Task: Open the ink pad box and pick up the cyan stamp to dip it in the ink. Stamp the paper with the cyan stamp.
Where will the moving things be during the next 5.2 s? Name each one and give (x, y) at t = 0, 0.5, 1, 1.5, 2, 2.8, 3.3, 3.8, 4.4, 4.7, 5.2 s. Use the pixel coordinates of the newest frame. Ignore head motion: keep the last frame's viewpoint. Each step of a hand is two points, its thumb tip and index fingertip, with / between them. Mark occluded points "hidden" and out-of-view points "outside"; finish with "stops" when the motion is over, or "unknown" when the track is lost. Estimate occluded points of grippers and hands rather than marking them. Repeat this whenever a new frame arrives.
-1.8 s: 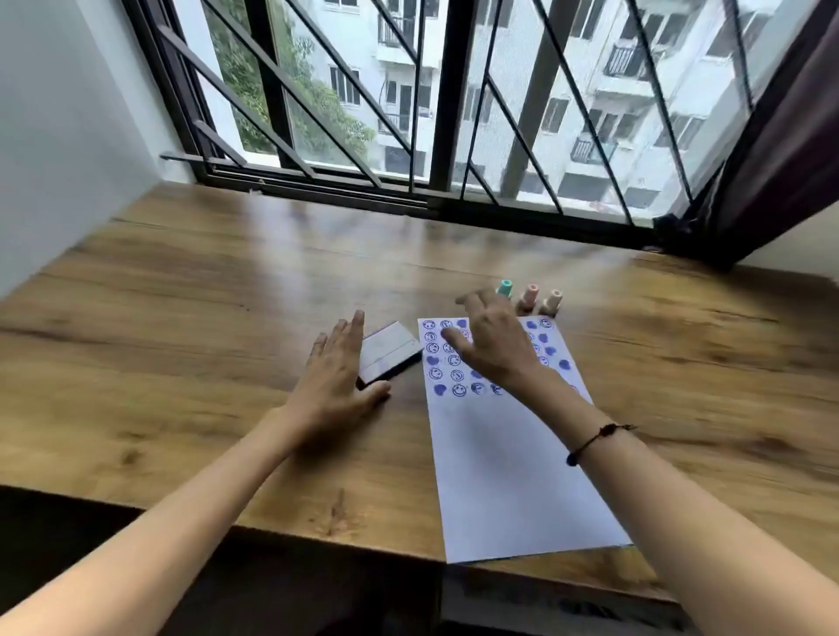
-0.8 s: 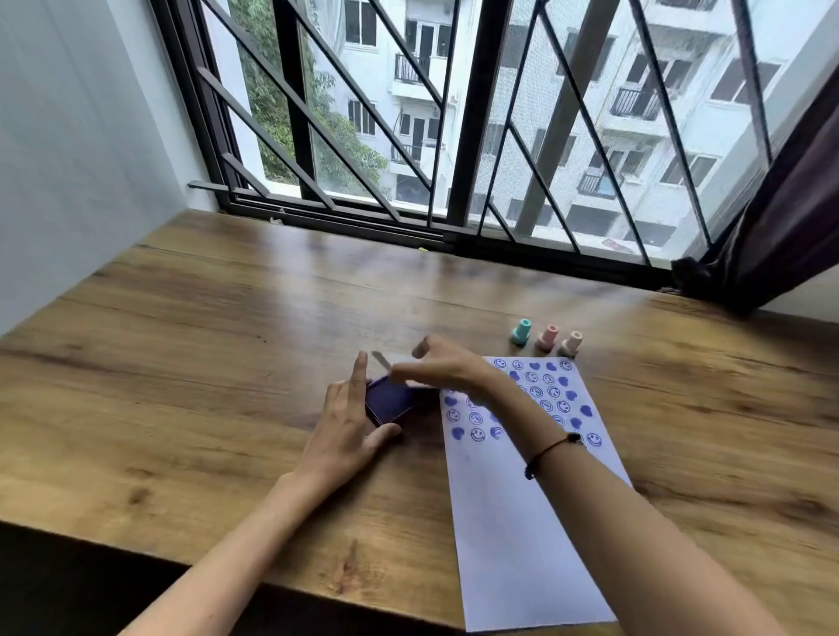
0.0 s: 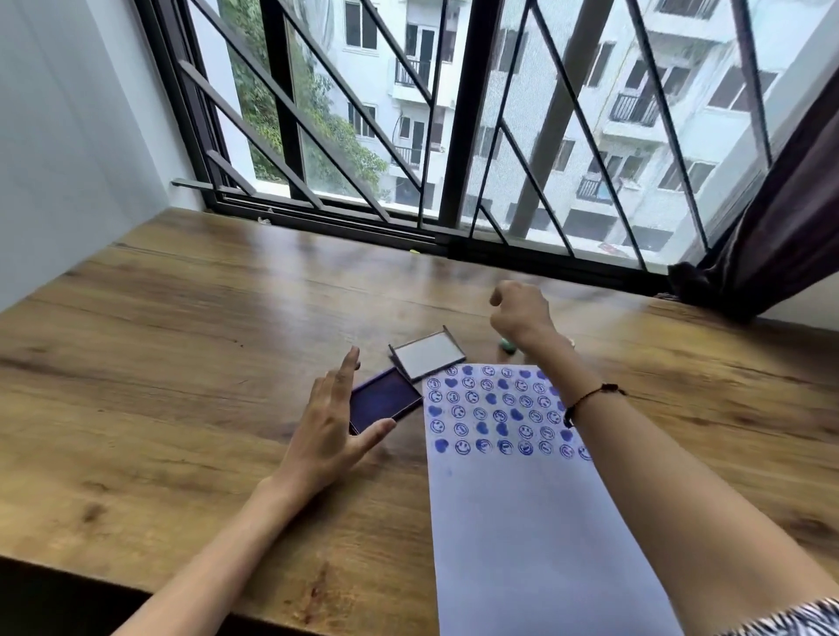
cyan stamp: (507, 344) (495, 347) (447, 355) (375, 389) (365, 395) (454, 460) (434, 465) (432, 469) (502, 469) (488, 482) (481, 470)
cyan stamp cap: (506, 349) (494, 354) (439, 359) (346, 397) (328, 404) (421, 424) (414, 418) (415, 419) (417, 428) (423, 432) (432, 439)
left hand: (393, 420)/(354, 341) (381, 412)/(364, 365) (374, 407)/(364, 373) (358, 403)/(356, 384) (339, 410)/(336, 390) (426, 425)/(431, 416) (417, 419)/(423, 414) (419, 421)/(427, 416) (421, 425)/(425, 421) (428, 432)/(428, 419) (436, 441)/(439, 428)
right hand: (505, 309)/(495, 301) (511, 330)/(496, 326) (449, 359)/(448, 346) (393, 384)/(381, 379) (379, 386)/(369, 378) (459, 461)/(451, 447) (450, 459)/(442, 447) (441, 457)/(433, 440) (508, 458)/(502, 451) (491, 469)/(484, 461) (483, 453)/(477, 446)

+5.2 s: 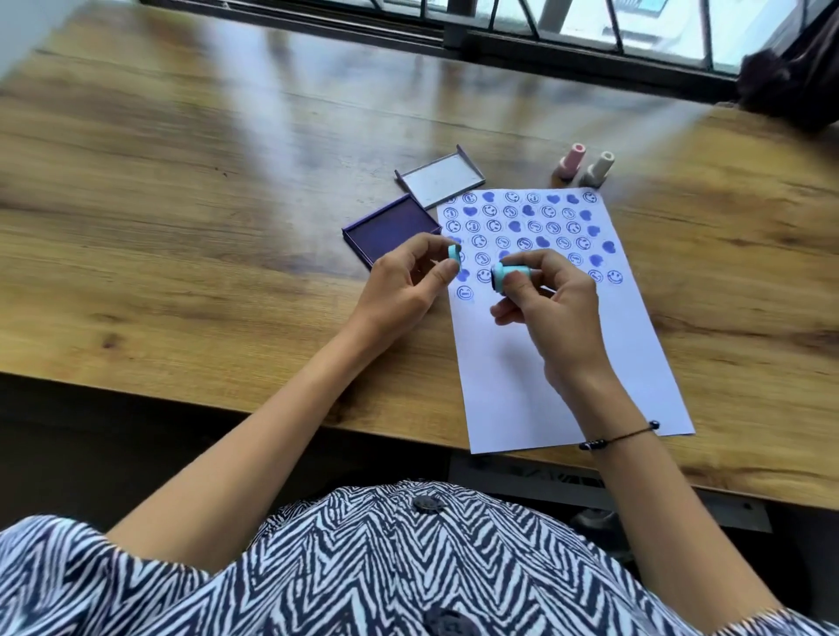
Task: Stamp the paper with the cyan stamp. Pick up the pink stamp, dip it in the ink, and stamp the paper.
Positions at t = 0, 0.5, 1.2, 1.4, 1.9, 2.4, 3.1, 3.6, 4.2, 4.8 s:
cyan stamp: (510, 275) (528, 258) (579, 202) (651, 222) hidden hidden (683, 246) stops
pink stamp: (570, 161) (570, 161) (570, 161) (570, 161) (570, 161) (548, 163) (428, 190) (381, 216) (390, 234) (498, 282)
cyan stamp cap: (454, 252) (508, 258) (561, 199) (638, 222) hidden hidden (672, 256) stops
pink stamp cap: (564, 173) (564, 173) (564, 173) (564, 173) (564, 173) (543, 169) (385, 235) (351, 239) (353, 237) (457, 244)
left hand: (455, 261)/(458, 249) (508, 264)/(519, 251) (553, 194)/(556, 221) (574, 211)/(580, 231) (593, 205)/(607, 219) (531, 196)/(545, 204) (382, 229)/(397, 235) (354, 235)/(366, 236) (356, 234)/(369, 235) (458, 243)/(463, 240)
right hand: (506, 271)/(501, 262) (526, 251)/(520, 244) (573, 198)/(574, 198) (651, 218)/(650, 215) (639, 177)/(662, 158) (553, 150)/(545, 152) (429, 188)/(421, 187) (389, 215)/(378, 213) (397, 223)/(385, 219) (495, 281)/(493, 272)

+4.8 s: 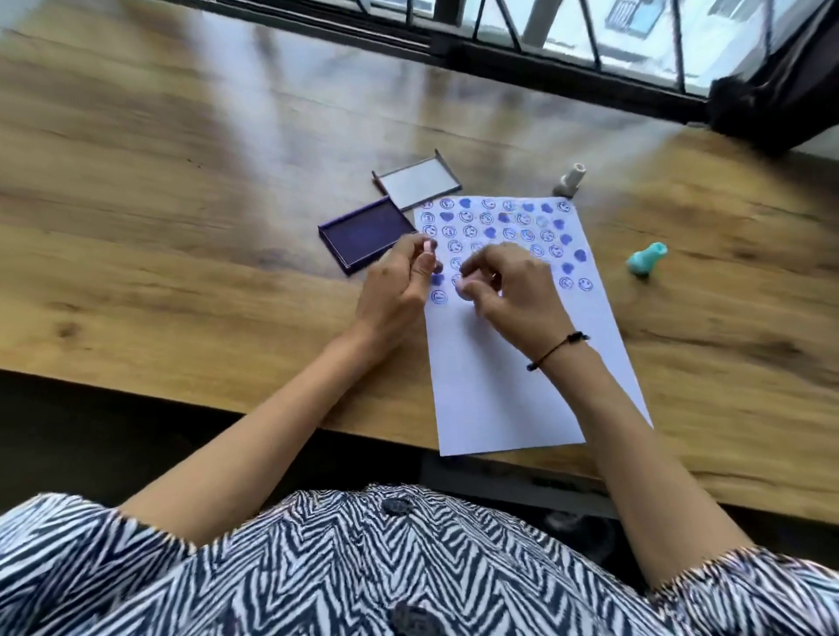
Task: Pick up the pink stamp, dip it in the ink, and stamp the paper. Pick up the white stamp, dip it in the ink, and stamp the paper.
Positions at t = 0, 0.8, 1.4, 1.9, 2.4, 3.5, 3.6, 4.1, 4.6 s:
pink stamp: (468, 285) (458, 299) (460, 297) (535, 258) (502, 278) hidden hidden (654, 297) (654, 297)
white stamp: (570, 180) (570, 180) (570, 180) (570, 180) (570, 180) (570, 180) (570, 180) (495, 182) (377, 234)
pink stamp cap: (429, 245) (426, 245) (428, 246) (431, 244) (477, 271) hidden hidden (642, 303) (642, 303)
white stamp cap: (562, 191) (562, 191) (562, 191) (562, 191) (562, 191) (562, 191) (562, 191) (482, 183) (361, 238)
left hand: (429, 244)/(435, 242) (427, 243)/(429, 249) (429, 245)/(430, 247) (436, 245)/(436, 245) (478, 280)/(488, 264) (569, 243)/(578, 239) (555, 238)/(566, 231) (462, 207)/(461, 185) (361, 231)/(367, 230)
right hand: (464, 284)/(464, 274) (466, 282)/(460, 279) (464, 286)/(456, 284) (529, 245)/(534, 241) (492, 270)/(500, 267) (631, 231)/(660, 219) (599, 185)/(620, 172) (480, 186)/(480, 175) (373, 240)/(367, 229)

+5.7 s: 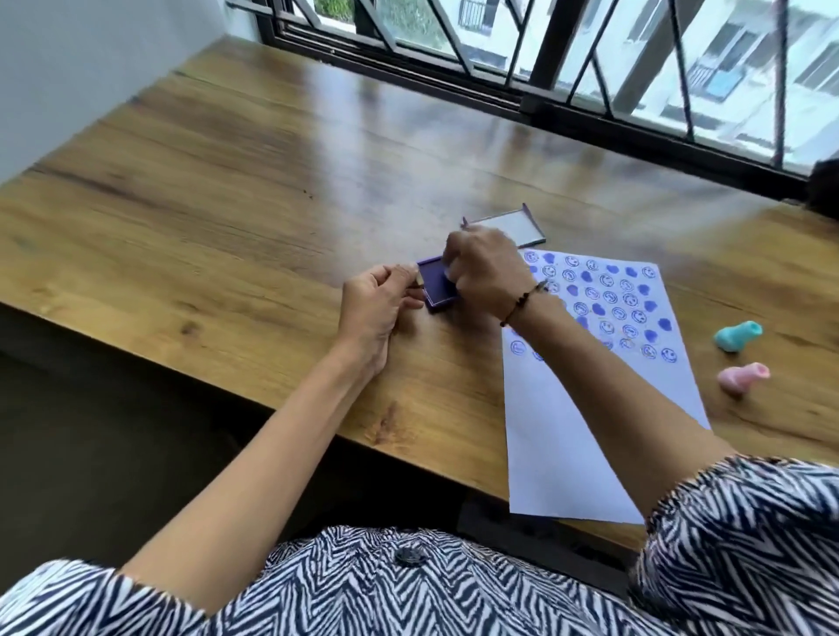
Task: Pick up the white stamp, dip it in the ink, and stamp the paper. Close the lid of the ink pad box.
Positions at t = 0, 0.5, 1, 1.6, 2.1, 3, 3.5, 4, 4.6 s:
white stamp: hidden (601, 319) (565, 352) (581, 342) (596, 333) (627, 354) (684, 369) (707, 385) (731, 400)
white stamp cap: (418, 277) (553, 313) (556, 320) (554, 318) (554, 321) (602, 347) (650, 361) (685, 378) (711, 397)
left hand: (414, 260)/(421, 272) (547, 303)/(553, 308) (560, 314)/(556, 316) (556, 313)/(549, 316) (557, 321)/(550, 317) (597, 347)/(605, 338) (642, 360)/(661, 361) (676, 372)/(688, 379) (665, 330)/(674, 324)
right hand: (461, 254)/(447, 252) (591, 322)/(588, 311) (574, 341)/(571, 332) (573, 338)/(566, 334) (599, 326)/(592, 319) (623, 346)/(624, 338) (687, 360)/(684, 356) (708, 379)/(705, 374) (764, 373)/(809, 367)

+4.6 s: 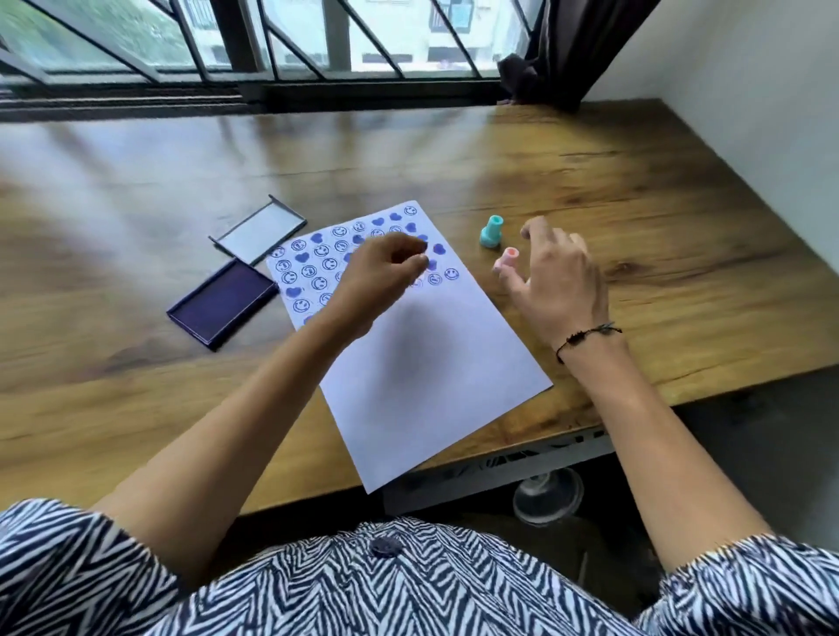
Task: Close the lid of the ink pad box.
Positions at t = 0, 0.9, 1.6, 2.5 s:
white ink pad lid with dark rim: (260, 231) (265, 221) (221, 227) (213, 305)
white stamp: (486, 291) (522, 292) stops
white stamp cap: (474, 296) (514, 300) stops
left hand: (422, 258)/(430, 249) (275, 240)/(234, 219) (254, 267)/(196, 215) (154, 278)/(148, 243)
right hand: (504, 255)/(530, 235) (304, 214)/(317, 216) (208, 207)/(208, 239) (210, 339)/(237, 294)

